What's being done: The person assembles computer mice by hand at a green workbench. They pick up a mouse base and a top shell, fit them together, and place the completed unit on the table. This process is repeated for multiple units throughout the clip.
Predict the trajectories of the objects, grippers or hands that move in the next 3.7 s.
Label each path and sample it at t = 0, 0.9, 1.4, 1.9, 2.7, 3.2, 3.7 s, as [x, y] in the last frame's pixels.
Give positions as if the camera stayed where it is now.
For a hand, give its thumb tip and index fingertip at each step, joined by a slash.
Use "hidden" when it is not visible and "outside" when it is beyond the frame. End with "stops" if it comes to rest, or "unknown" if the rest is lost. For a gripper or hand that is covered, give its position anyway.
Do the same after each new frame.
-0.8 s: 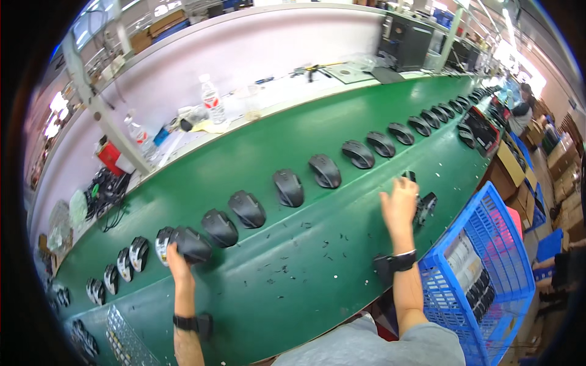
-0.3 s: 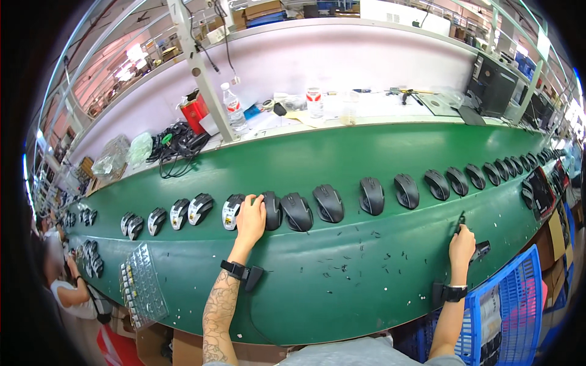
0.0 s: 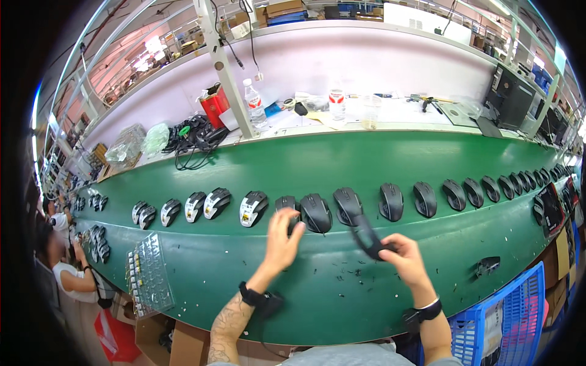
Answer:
black and silver mouse base: [253, 209] [253, 209] [259, 201] [299, 247] [315, 258] stops
black mouse top shell: [368, 238] [334, 250] [334, 245] [340, 240] [320, 251] stops
left hand: [301, 226]/[299, 216] [315, 234]/[314, 228] [270, 211]/[248, 198] [292, 240]/[296, 236] [327, 266]/[309, 251] [322, 265]/[304, 247] [314, 262]/[302, 246]
right hand: [382, 252]/[382, 244] [342, 264]/[350, 239] [341, 263]/[336, 245] [343, 260]/[342, 241] [324, 278]/[328, 248] [324, 271]/[331, 244] [335, 260]/[334, 263]

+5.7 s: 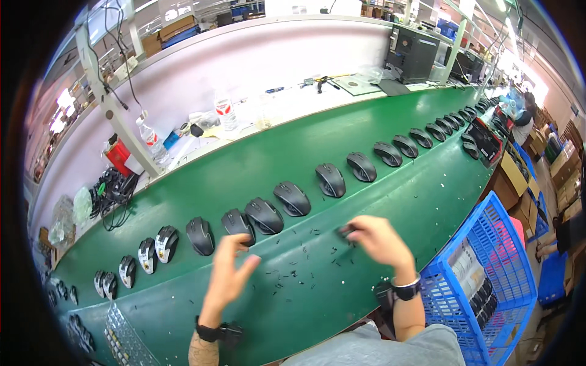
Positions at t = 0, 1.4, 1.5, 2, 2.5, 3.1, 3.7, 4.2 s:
black and silver mouse base: [167, 243] [184, 264] [195, 274] [236, 279] [239, 282] [242, 285] [247, 274] [190, 239]
black mouse top shell: [346, 233] [260, 260] [260, 258] [242, 274] [240, 275] [241, 277] [243, 267] [189, 239]
left hand: [243, 255]/[233, 239] [171, 253]/[183, 248] [176, 264]/[198, 257] [222, 275]/[225, 266] [258, 284]/[229, 271] [210, 281]/[230, 272] [233, 278]/[252, 274] [182, 231]/[178, 229]
right hand: [355, 236]/[352, 228] [274, 272]/[260, 261] [274, 271]/[261, 259] [262, 295]/[254, 263] [260, 290]/[251, 263] [267, 276]/[262, 275] [272, 261]/[264, 268] [281, 267]/[274, 255]

